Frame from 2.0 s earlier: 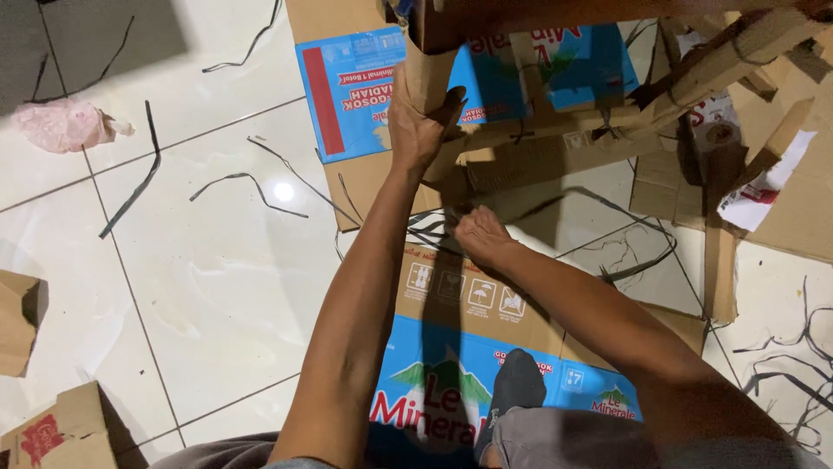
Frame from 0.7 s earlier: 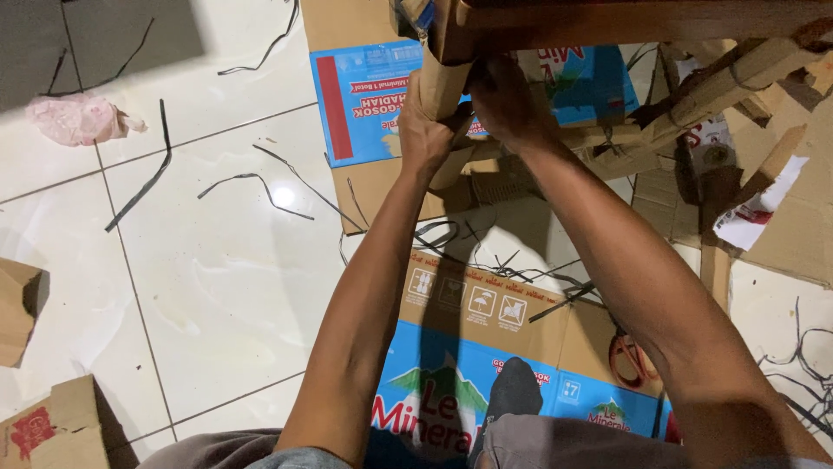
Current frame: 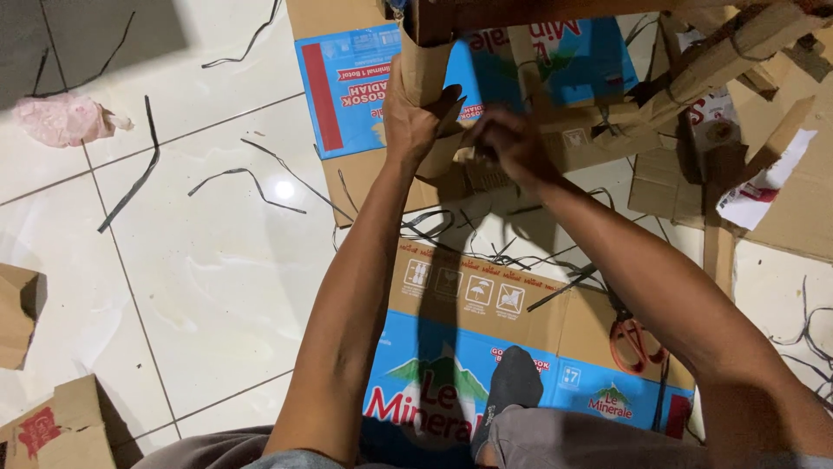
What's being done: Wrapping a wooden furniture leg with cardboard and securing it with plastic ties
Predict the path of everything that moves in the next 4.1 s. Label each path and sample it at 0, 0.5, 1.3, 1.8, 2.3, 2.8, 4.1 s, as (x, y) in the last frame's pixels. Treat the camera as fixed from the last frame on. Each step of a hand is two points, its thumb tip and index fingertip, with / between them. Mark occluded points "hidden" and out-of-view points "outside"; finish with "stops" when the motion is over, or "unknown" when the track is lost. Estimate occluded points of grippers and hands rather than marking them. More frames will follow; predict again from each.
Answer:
black plastic tie: hidden (424, 228) (496, 173) (494, 192) (489, 191) (393, 39) (409, 99)
left hand: (459, 87)/(425, 57) (459, 93)/(424, 58) (460, 88)/(423, 54) (457, 93)/(420, 57) (445, 101)/(403, 64) (395, 50)/(397, 38) (385, 91)/(391, 91)
right hand: (483, 135)/(478, 143) (412, 218)/(405, 221) (528, 59)/(536, 53) (469, 71)/(474, 60) (405, 102)/(405, 56) (408, 92)/(401, 60) (428, 99)/(440, 121)

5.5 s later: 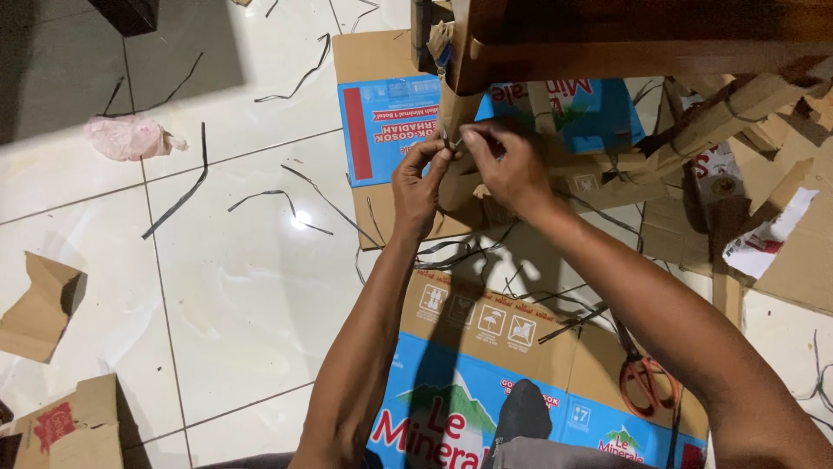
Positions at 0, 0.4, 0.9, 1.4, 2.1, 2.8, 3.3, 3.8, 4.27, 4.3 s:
black plastic tie: (450, 142) (445, 138) (455, 130) (463, 141) (468, 148) (477, 161) (458, 129) (464, 129) (459, 122) (459, 122)
left hand: (448, 148)/(452, 148) (450, 153)/(443, 145) (456, 141)/(453, 132) (460, 136)/(462, 140) (461, 121)/(460, 132) (466, 129)/(461, 132) (472, 131)/(465, 133) (471, 135)/(467, 128) (460, 129)/(465, 131) (461, 129)/(466, 131)
right hand: (470, 144)/(462, 144) (444, 133)/(447, 152) (464, 142)/(470, 157) (481, 168)/(494, 177) (482, 180)/(495, 188) (507, 211)/(532, 215) (513, 214)/(528, 215) (475, 134)/(488, 147) (466, 117)/(465, 123) (466, 119)/(462, 124)

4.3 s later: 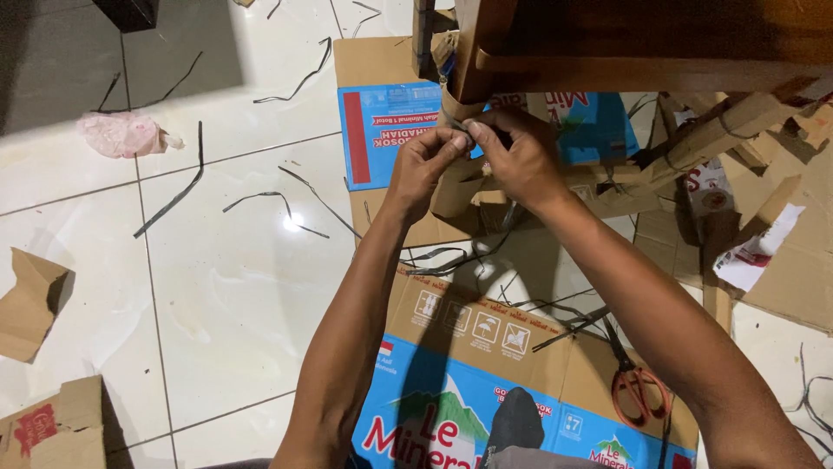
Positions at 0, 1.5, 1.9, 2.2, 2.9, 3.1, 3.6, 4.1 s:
left hand: (463, 137)/(468, 139) (465, 137)/(461, 129) (469, 144)/(470, 150) (457, 143)/(464, 158) (460, 128)/(472, 143) (454, 114)/(466, 136) (469, 139)/(474, 155) (449, 124)/(462, 147)
right hand: (470, 128)/(465, 132) (471, 142)/(465, 142) (482, 145)/(482, 154) (481, 135)/(483, 145) (489, 90)/(496, 108) (515, 103)/(530, 113) (460, 87)/(469, 67) (457, 80)/(463, 80)

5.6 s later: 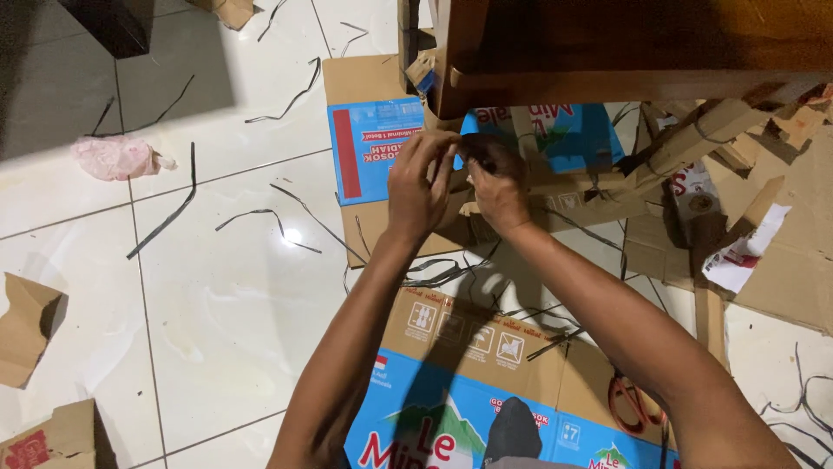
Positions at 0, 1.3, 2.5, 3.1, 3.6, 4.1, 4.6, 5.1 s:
left hand: (454, 145)/(461, 141) (457, 139)/(453, 141) (452, 150)/(453, 145) (445, 146)/(446, 142) (443, 144)/(444, 141) (446, 144)/(446, 144) (440, 168)/(418, 135) (463, 173)/(436, 148)
right hand: (470, 175)/(470, 155) (473, 173)/(472, 159) (460, 165)/(460, 162) (464, 156)/(467, 150) (478, 164)/(477, 163) (469, 155)/(460, 145) (465, 155)/(462, 159) (456, 165)/(461, 145)

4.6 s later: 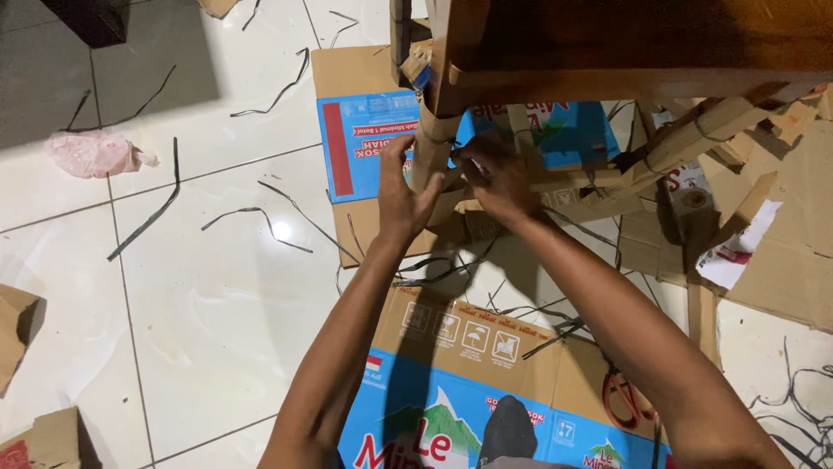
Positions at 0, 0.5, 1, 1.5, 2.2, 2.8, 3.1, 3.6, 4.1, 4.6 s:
black plastic tie: (308, 218) (308, 218) (308, 218) (308, 218) (308, 218) (308, 218) (308, 218) (354, 247) (441, 247) (432, 228)
left hand: (435, 169)/(412, 135) (458, 172)/(430, 146) (440, 179)/(433, 147) (456, 180)/(439, 136) (467, 177)/(443, 137) (451, 191)/(411, 143) (426, 253)/(416, 249) (406, 237)/(405, 249) (365, 222)/(367, 234) (415, 211)/(414, 221)
right hand: (460, 155)/(458, 159) (451, 165)/(456, 144) (431, 177)/(442, 156) (432, 175)/(444, 160) (495, 268)/(490, 259) (513, 295)/(527, 289) (468, 265)/(461, 251) (461, 215)/(463, 228) (548, 251)/(561, 247) (446, 221)/(444, 221)

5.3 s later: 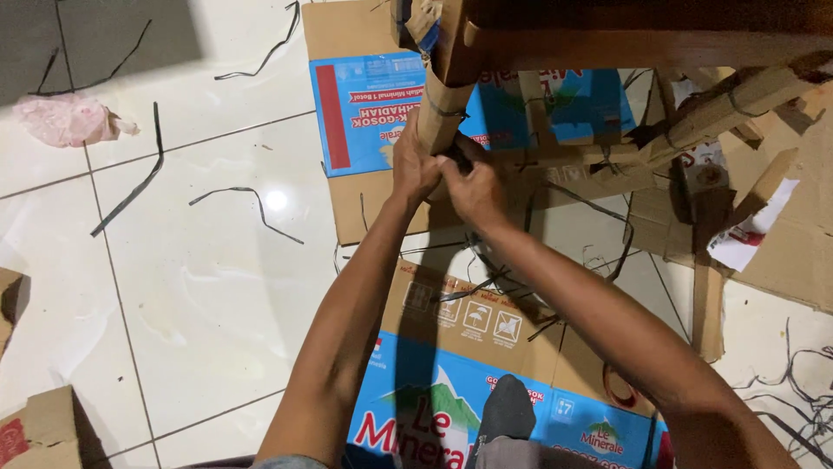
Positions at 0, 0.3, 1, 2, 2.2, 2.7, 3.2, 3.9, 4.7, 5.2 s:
black plastic tie: (476, 248) (465, 244) (477, 227) hidden hidden (471, 251) (467, 257) (464, 252) (414, 166) (424, 171)
left hand: (446, 158)/(437, 110) (441, 136)/(432, 111) (443, 142)/(423, 102) (428, 174)/(413, 141) (426, 168)/(417, 155) (414, 160)/(414, 156) (409, 160)/(408, 155) (409, 130)/(417, 131) (405, 162)/(413, 157) (417, 169)/(421, 159)
right hand: (441, 159)/(451, 176) (416, 150)/(437, 126) (411, 155)/(412, 156) (414, 164)/(418, 172) (413, 164)/(421, 163) (422, 152)/(423, 151) (414, 154)/(423, 144) (422, 148)/(417, 135) (424, 146)/(445, 142) (445, 175)/(442, 174)

